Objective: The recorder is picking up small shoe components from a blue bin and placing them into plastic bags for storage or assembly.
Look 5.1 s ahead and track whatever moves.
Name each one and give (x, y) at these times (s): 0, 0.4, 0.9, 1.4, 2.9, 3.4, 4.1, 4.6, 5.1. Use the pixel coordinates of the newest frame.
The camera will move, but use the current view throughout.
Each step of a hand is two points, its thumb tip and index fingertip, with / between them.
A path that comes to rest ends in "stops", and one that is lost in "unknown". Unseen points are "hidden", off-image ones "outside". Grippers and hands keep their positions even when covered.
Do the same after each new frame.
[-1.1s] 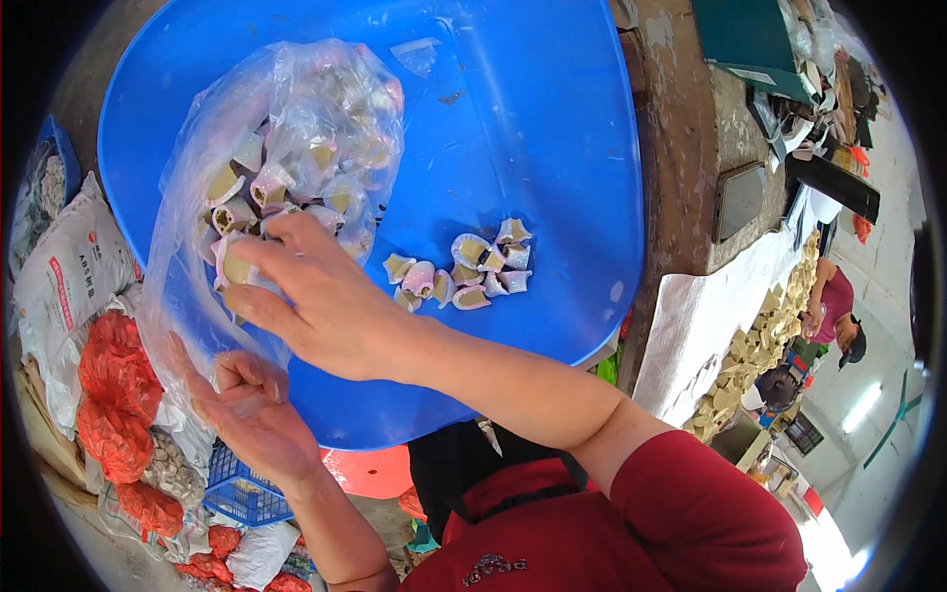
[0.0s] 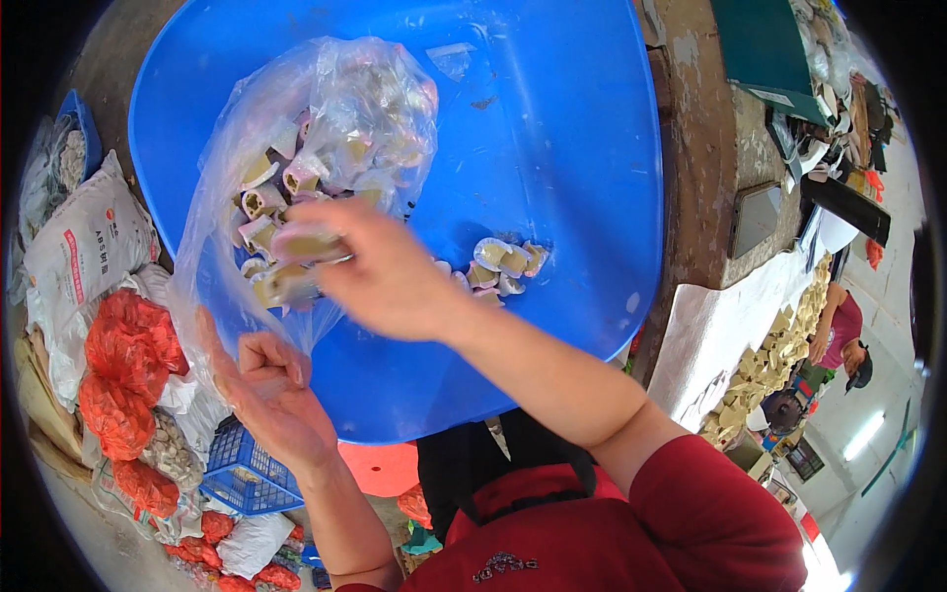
clear plastic bag of shoe components: (314, 178) (301, 192) (304, 187) (302, 194) (314, 186) (312, 187) (307, 187) stops
third bunch of pink-white shoe components: (500, 256) (497, 257) (530, 236) hidden hidden hidden hidden hidden hidden
fifth bunch of pink-white shoe components: (484, 286) (484, 286) (484, 286) (484, 286) (484, 286) (490, 263) hidden hidden hidden
sixth bunch of pink-white shoe components: (448, 274) (448, 274) (448, 274) (448, 274) (448, 274) (448, 274) (445, 278) (341, 229) hidden
right hand: (327, 255)/(303, 207) (532, 277)/(496, 247) (530, 248)/(530, 215) (483, 297)/(453, 242) (485, 277)/(490, 231) (464, 268)/(473, 222) (467, 309)/(435, 291) (379, 278)/(362, 209) (424, 321)/(399, 292)

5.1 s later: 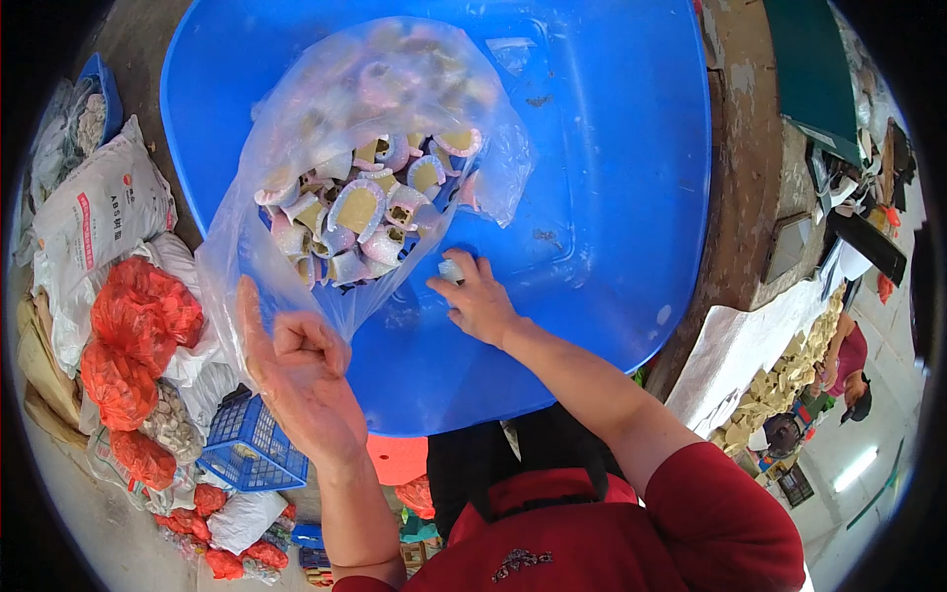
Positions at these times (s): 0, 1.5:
clear plastic bag of shoe components: (367, 170) (456, 121)
left hand: (245, 358)/(244, 279) (155, 86)/(196, 39)
right hand: (455, 315)/(433, 283) (665, 67)/(658, 55)

